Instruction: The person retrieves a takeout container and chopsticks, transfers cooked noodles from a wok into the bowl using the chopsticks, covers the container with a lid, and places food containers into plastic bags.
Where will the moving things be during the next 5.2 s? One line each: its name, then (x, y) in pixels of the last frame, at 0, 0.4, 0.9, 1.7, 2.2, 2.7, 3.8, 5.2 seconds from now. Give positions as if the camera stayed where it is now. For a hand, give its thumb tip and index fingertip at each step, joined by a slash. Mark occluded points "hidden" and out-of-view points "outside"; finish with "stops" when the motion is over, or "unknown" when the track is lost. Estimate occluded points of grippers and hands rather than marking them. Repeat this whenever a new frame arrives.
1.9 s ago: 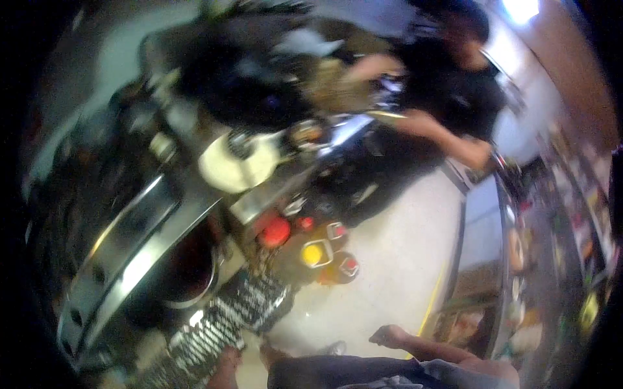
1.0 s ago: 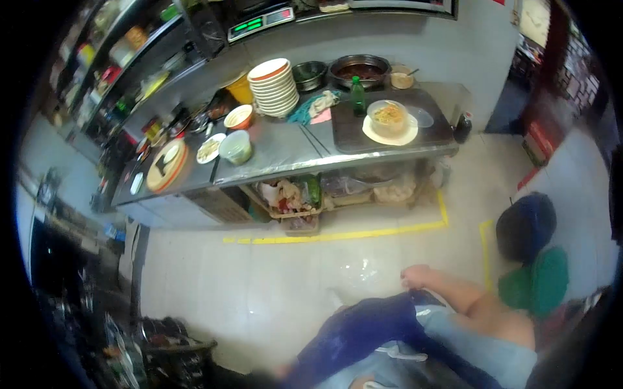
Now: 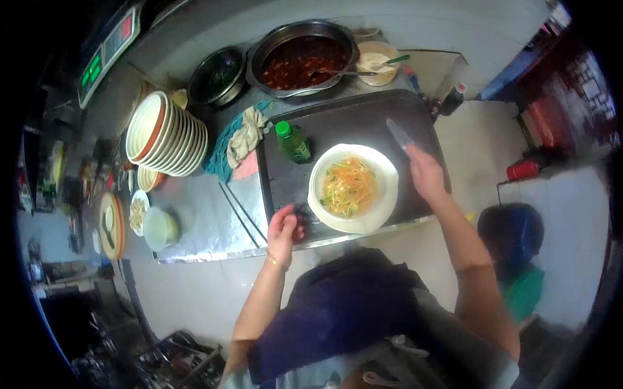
clear round plastic lid: (400, 136) (397, 139) (349, 191) (353, 179) (348, 178) (353, 177) hidden hidden
lidded round container of green food: (160, 229) (160, 229) (160, 229) (160, 229) (160, 229) (159, 231) (317, 171) hidden
left hand: (291, 217)/(292, 209) (295, 190)/(305, 189) (316, 193)/(312, 182) (326, 177)/(321, 156) (317, 198)/(305, 177) (162, 245)/(168, 245) (275, 193)/(280, 179) (554, 66)/(554, 65)
right hand: (411, 167)/(404, 152) (413, 156)/(420, 141) (362, 175)/(367, 154) (344, 203)/(341, 169) (336, 217)/(328, 178) (337, 198)/(332, 167) (442, 221)/(439, 216) (565, 103)/(564, 105)

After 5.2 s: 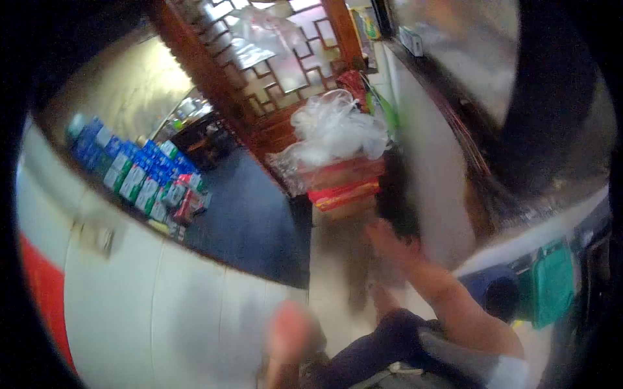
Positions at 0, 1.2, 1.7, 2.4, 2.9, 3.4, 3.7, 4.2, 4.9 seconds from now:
clear plastic bag with red print: hidden (366, 105) (365, 112) (361, 165) (396, 294) outside outside hidden hidden
left hand: (299, 319)/(297, 315) (368, 108)/(373, 112) (368, 106)/(374, 109) (374, 163)/(383, 155) (410, 302)/(404, 304) (433, 384)/outside outside unknown
right hand: (366, 227)/(368, 228) (351, 118)/(352, 118) (373, 122)/(376, 124) (377, 181)/(371, 182) (390, 317)/(406, 321) outside outside unknown

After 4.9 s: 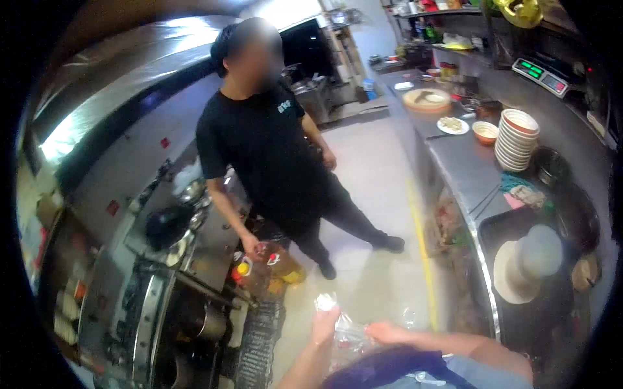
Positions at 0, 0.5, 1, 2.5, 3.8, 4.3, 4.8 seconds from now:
clear round container of noodles: (526, 266) (526, 266) (526, 266) (526, 266) (526, 266) (521, 267) (525, 226)
lidded round container of green food: (540, 250) (540, 250) (540, 250) (540, 250) (540, 250) (538, 256) (535, 208)
clear plastic bag with red print: (346, 333) (380, 241) (413, 181) (472, 175) (475, 170) stops
left hand: (337, 311)/(339, 312) (376, 224)/(373, 218) (404, 159)/(407, 160) (441, 143)/(445, 138) (494, 163)/(503, 164) (538, 224)/(534, 238) (520, 184)/(527, 191)
right hand: (365, 331)/(367, 337) (385, 222)/(384, 227) (439, 171)/(436, 169) (479, 169)/(493, 161) (527, 204)/(535, 204) (544, 285)/(543, 291) (544, 225)/(542, 233)

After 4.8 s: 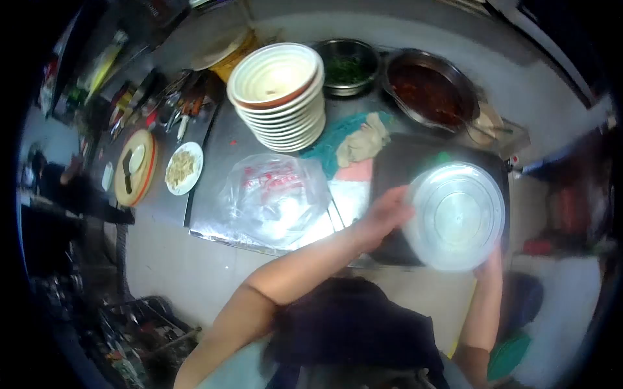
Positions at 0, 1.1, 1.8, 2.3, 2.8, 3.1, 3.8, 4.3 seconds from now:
clear round container of noodles: (443, 222) (259, 197) (259, 197) (259, 197) (259, 197) (259, 197) hidden hidden
lidded round container of green food: (458, 214) (253, 190) (253, 190) (253, 190) (253, 190) (253, 190) hidden hidden
clear plastic bag with red print: (274, 197) (274, 197) (274, 197) (274, 197) (274, 197) (274, 197) (274, 197) (288, 209)
white rectangular takeout box: (107, 176) (107, 176) (107, 176) (107, 173) (101, 171) (133, 188) (246, 183) (260, 184)
left hand: (410, 210)/(414, 192) (205, 224)/(207, 223) (103, 199)/(107, 200) (105, 180)/(108, 182) (96, 182)/(102, 178) (123, 192)/(133, 188) (218, 189)/(222, 177) (210, 180)/(212, 177)
right hand: (487, 221)/(476, 214) (212, 224)/(207, 212) (115, 197)/(113, 192) (104, 187)/(103, 184) (105, 194)/(104, 188) (121, 201)/(131, 184) (274, 196)/(292, 170) (316, 156)/(311, 160)

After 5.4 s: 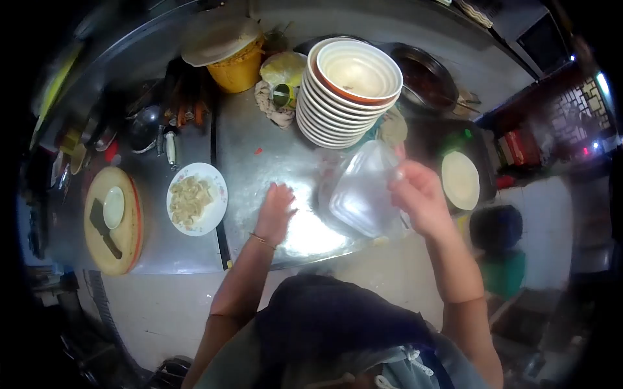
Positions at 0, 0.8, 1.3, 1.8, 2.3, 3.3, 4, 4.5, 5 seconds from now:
clear plastic bag with red print: (360, 190) (500, 279) (527, 231) (539, 181) (546, 142) (563, 244) hidden hidden (330, 364)
white rectangular takeout box: (368, 190) (519, 275) (538, 226) (549, 180) (549, 140) (562, 240) hidden hidden (358, 352)
left hand: (278, 187)/(291, 187) (472, 254)/(475, 265) (513, 220)/(516, 226) (529, 172)/(531, 177) (533, 139)/(536, 142) (514, 281)/(511, 276) unknown
right hand: (391, 187)/(393, 192) (533, 285)/(532, 283) (552, 226)/(552, 227) (554, 176)/(553, 177) (561, 143)/(560, 141) (579, 227)/(572, 235) unknown

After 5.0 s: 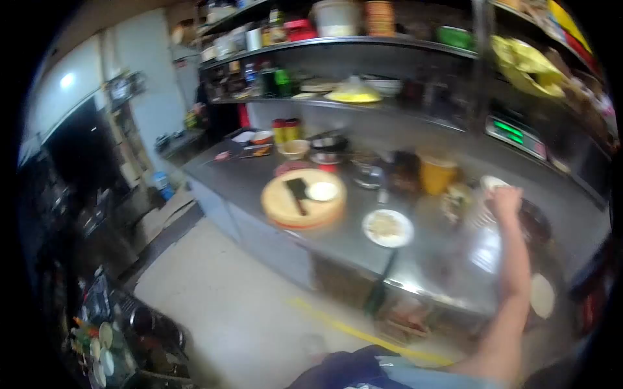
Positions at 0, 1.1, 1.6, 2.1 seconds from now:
clear plastic bag with red print: (475, 245) (354, 183) (354, 183) hidden
white rectangular takeout box: (487, 248) (425, 214) (425, 214) hidden

